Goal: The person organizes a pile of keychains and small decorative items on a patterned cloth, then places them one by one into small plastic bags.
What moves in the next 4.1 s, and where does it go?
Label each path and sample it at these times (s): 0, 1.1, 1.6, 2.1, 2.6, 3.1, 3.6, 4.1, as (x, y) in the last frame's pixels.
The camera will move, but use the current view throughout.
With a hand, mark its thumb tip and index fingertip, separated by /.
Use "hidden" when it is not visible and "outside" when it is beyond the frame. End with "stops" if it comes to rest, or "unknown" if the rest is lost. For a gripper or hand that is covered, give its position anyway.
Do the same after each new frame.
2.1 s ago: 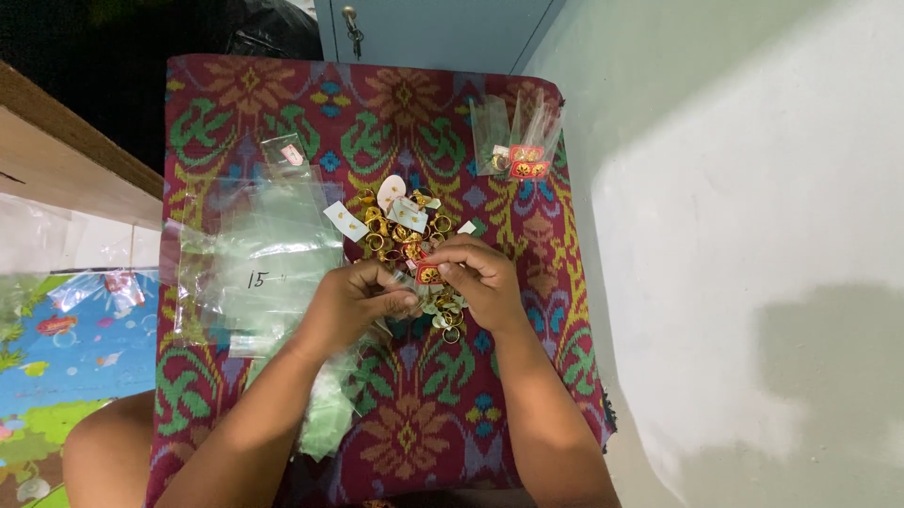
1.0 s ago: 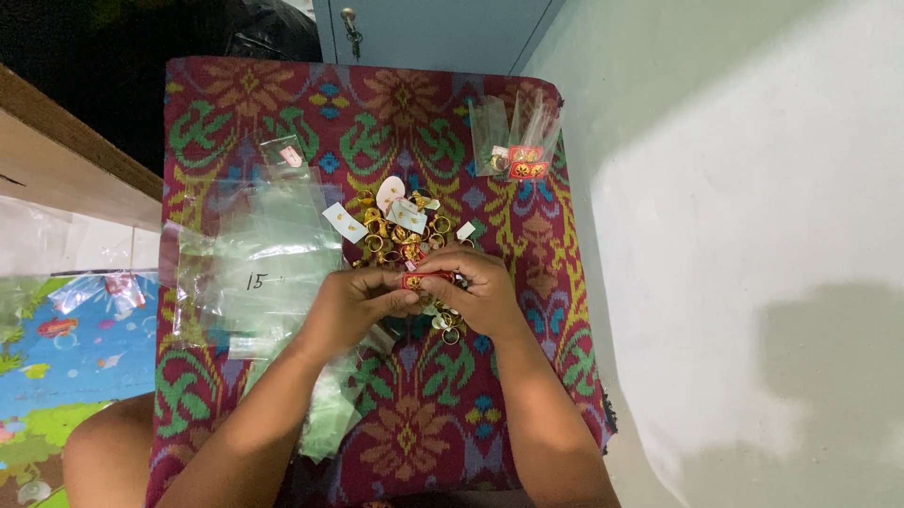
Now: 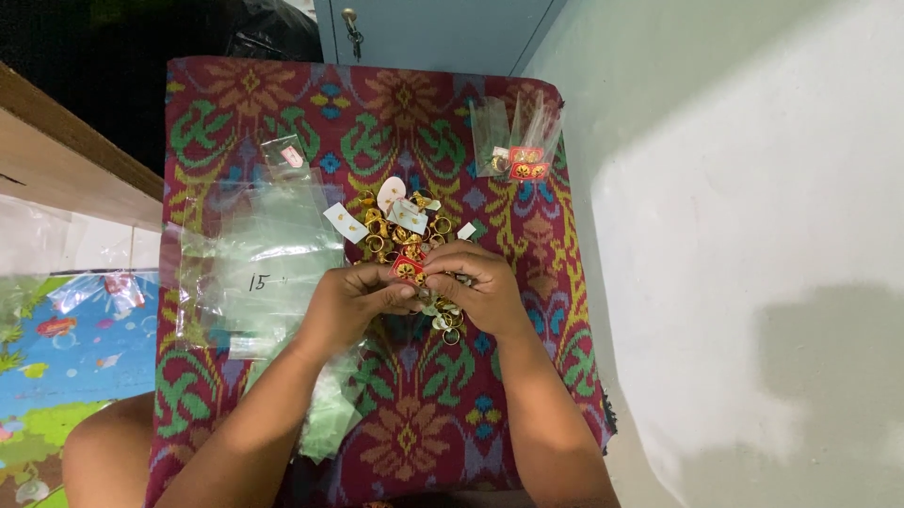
red card with gold ornaments: (408, 271) (403, 274) (415, 272) (421, 276) stops
right hand: (429, 276)/(424, 268) (425, 276)/(418, 271) (442, 265)/(429, 266) (446, 261)/(427, 262) (447, 259)/(426, 261) (439, 264)/(433, 252) (432, 279)/(433, 264) (438, 269)/(430, 261)

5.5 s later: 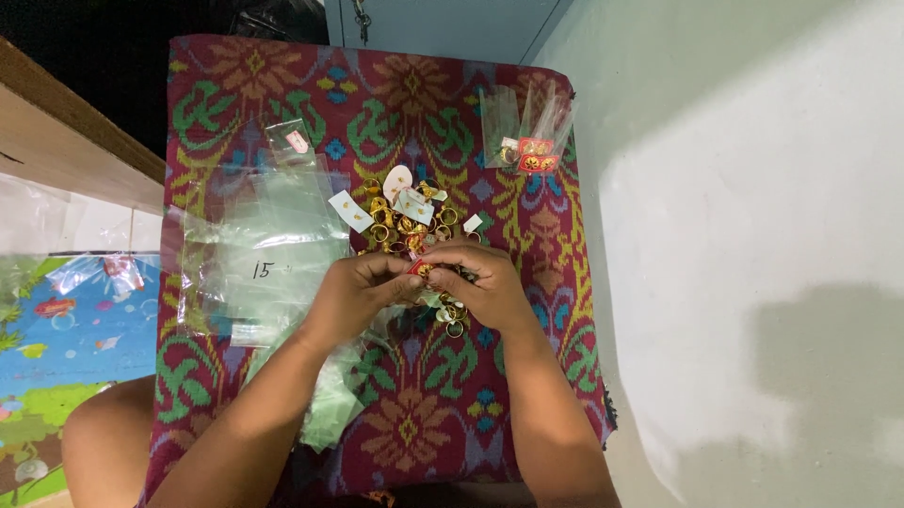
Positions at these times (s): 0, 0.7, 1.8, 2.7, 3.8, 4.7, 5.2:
red card with gold ornaments: (422, 270) (415, 266) (417, 268) (429, 278) (427, 267) (432, 273) (446, 284)
right hand: (432, 271)/(425, 257) (440, 264)/(426, 257) (439, 265)/(432, 260) (441, 267)/(438, 261) (447, 271)/(442, 263) (445, 258)/(440, 250) (446, 257)/(461, 231)

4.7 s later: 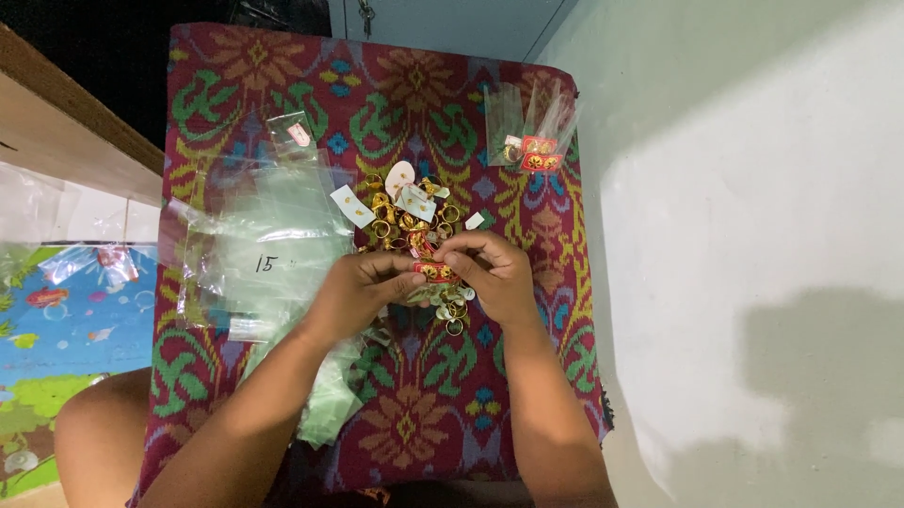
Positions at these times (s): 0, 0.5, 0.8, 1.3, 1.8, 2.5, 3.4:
red card with gold ornaments: (434, 271) (448, 282) (438, 291) (433, 275) (426, 264) (436, 256) (440, 261)
small clear plastic bag: (387, 315) (397, 322) (402, 326) (401, 319) (401, 309) (402, 314) (396, 306)
left hand: (420, 280)/(422, 272) (425, 283)/(431, 277) (424, 282)/(430, 279) (417, 268)/(417, 270) (412, 261)/(414, 264) (422, 277)/(420, 259) (414, 273)/(417, 259)
right hand: (447, 256)/(443, 248) (448, 255)/(464, 229) (432, 264)/(445, 237) (441, 263)/(458, 263) (440, 265)/(443, 255) (453, 247)/(448, 241) (454, 258)/(457, 250)

